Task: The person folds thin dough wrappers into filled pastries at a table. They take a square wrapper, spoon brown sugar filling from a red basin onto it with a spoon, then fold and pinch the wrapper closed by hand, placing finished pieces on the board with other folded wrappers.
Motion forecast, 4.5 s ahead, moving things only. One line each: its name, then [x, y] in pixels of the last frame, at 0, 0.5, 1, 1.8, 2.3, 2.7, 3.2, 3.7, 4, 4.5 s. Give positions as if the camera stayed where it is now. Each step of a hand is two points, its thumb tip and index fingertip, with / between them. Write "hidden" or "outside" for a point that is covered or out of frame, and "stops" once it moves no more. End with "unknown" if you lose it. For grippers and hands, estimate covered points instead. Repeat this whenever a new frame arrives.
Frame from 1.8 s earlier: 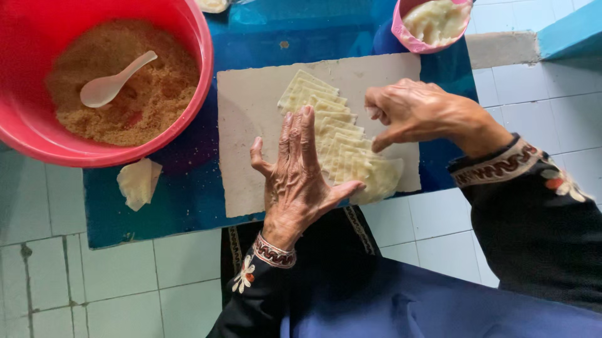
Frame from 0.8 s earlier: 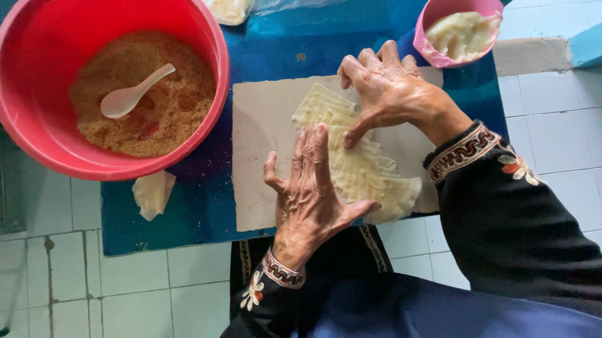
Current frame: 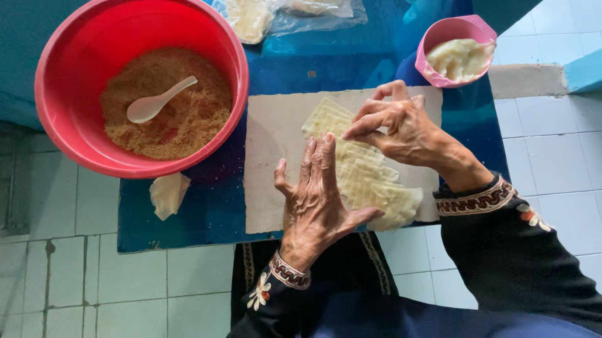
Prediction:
left hand: [380, 216]/[326, 138] [376, 213]/[327, 137] [378, 211]/[326, 135] [380, 208]/[340, 152] [380, 209]/[337, 155] [380, 208]/[337, 155] [380, 205]/[341, 151] [382, 208]/[340, 156] [381, 210]/[344, 150] [381, 209]/[340, 155]
right hand: [356, 145]/[351, 142] [340, 152]/[340, 93] [325, 98]/[340, 44] [345, 125]/[355, 67] [351, 137]/[348, 82] [332, 113]/[338, 61] [342, 89]/[343, 87] [382, 108]/[359, 101] [400, 157]/[355, 142] [367, 119]/[337, 107]

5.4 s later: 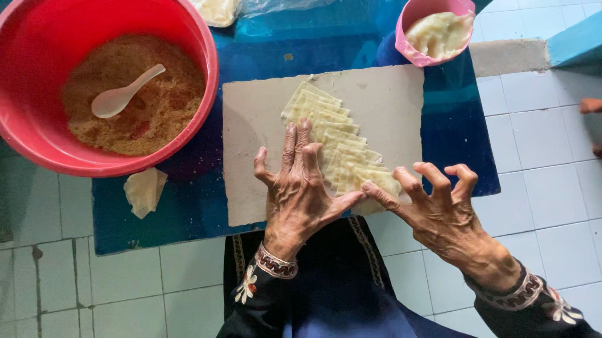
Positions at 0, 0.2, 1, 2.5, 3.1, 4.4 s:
right hand: [416, 197]/[366, 183] [403, 193]/[361, 182] [360, 108]/[312, 114] [381, 157]/[355, 148] [398, 180]/[358, 172] [399, 172]/[356, 169]

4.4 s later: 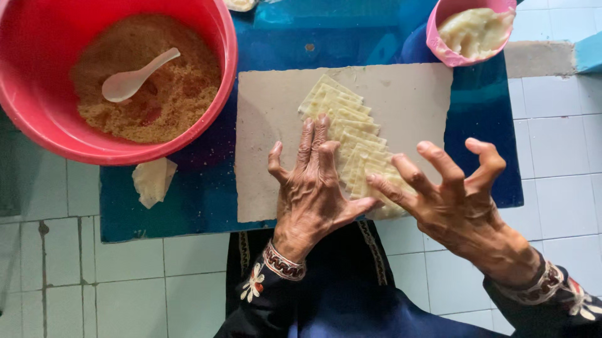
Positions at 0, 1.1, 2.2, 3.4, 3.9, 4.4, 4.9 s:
left hand: [378, 202]/[333, 144] [380, 204]/[334, 142] [380, 200]/[333, 143] [371, 201]/[332, 137] [364, 199]/[331, 128] [355, 195]/[324, 123] [349, 192]/[324, 127]
right hand: [419, 178]/[374, 172] [368, 184]/[369, 141] [346, 118]/[320, 52] [391, 211]/[379, 177] [419, 222]/[414, 194] [432, 185]/[407, 167] [454, 261]/[442, 252]

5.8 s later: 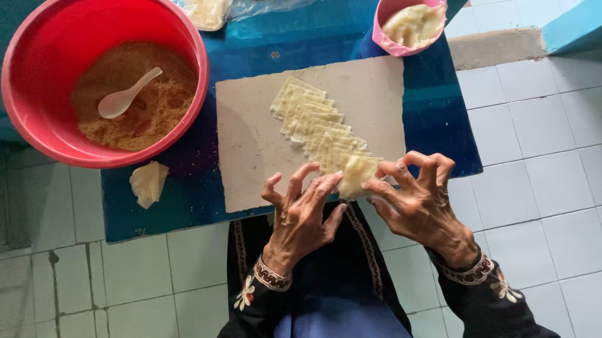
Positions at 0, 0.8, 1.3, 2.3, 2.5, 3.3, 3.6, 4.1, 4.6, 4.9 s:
white plastic spoon: [128, 95] [128, 95] [128, 95] [144, 78] [147, 72] [204, 65] [286, 141] [286, 158] [293, 160] [292, 159]
thin square dough wrapper: [358, 175] [359, 158] [263, 167] stops
left hand: [342, 205]/[341, 172] [330, 202]/[313, 171] [245, 179]/[239, 179] [251, 184]/[237, 170] [249, 186]/[234, 167] [247, 187]/[232, 165] [255, 197]/[237, 174] [249, 192]/[236, 178] [248, 189]/[238, 179] [246, 195]/[236, 179]
right hand: [373, 197]/[369, 186] [365, 154]/[369, 143] [270, 191]/[265, 181] [160, 71]/[154, 63] [157, 61]/[157, 57] [203, 42]/[205, 45] [295, 127]/[291, 129] [301, 155]/[277, 152] [312, 163]/[280, 157] [302, 159]/[284, 153]

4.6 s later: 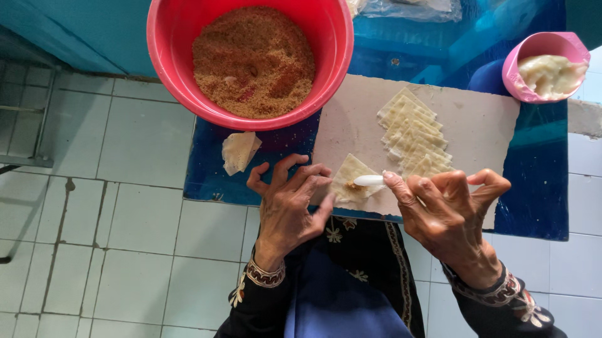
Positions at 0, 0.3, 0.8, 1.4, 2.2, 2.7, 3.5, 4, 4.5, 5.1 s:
white plastic spoon: [381, 179] [383, 178] [252, 74] [258, 77] stops
thin square dough wrapper: [354, 182] [354, 182] [354, 182] [356, 183] [356, 180] [353, 177] [353, 174] [353, 170] [351, 165] [349, 162]
left hand: [332, 195]/[328, 183] [328, 199]/[326, 182] [329, 189]/[329, 183] [334, 192]/[332, 188] [348, 193]/[344, 174] [345, 201]/[350, 190] [347, 193]/[347, 186] [344, 179]/[351, 165] [343, 180]/[342, 174] [341, 177]/[344, 165]
right hand: [411, 190]/[385, 176] [408, 184]/[395, 174] [291, 97]/[258, 80] [390, 184]/[381, 177] [373, 185]/[373, 174] [369, 188]/[366, 176] [371, 196]/[362, 183] [362, 176]/[358, 168] [367, 183]/[356, 173] [362, 181]/[353, 170]

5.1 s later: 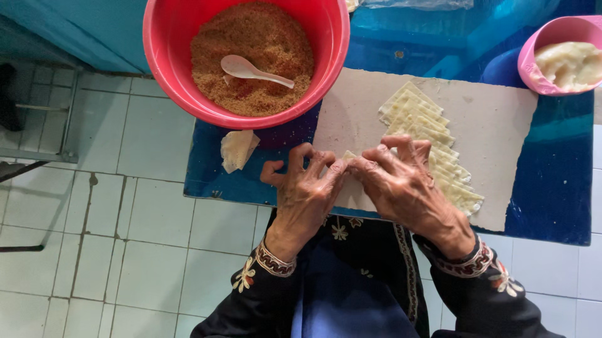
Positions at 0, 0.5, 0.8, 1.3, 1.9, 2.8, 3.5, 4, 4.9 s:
thin square dough wrapper: [349, 159] [349, 156] [349, 156] [351, 144] [352, 130] [324, 132] stops
thin square dough wrapper: [466, 199] [466, 199] [466, 199] [466, 199] [466, 199] [466, 199] [460, 198] [517, 175] [338, 178]
left hand: [341, 173]/[344, 162] [342, 168]/[342, 158] [332, 167]/[343, 155] [317, 176]/[332, 131] [337, 151]/[339, 126] [416, 215]/[436, 189] [423, 206]/[433, 176] [426, 212]/[439, 179] [338, 203]/[333, 184]
right hand: [362, 178]/[352, 167] [358, 165]/[356, 158] [369, 168]/[356, 156] [333, 163]/[343, 121] [455, 211]/[465, 194] [448, 223]/[449, 211] [469, 204]/[470, 198] [531, 161]/[510, 159] [378, 178]/[371, 164]

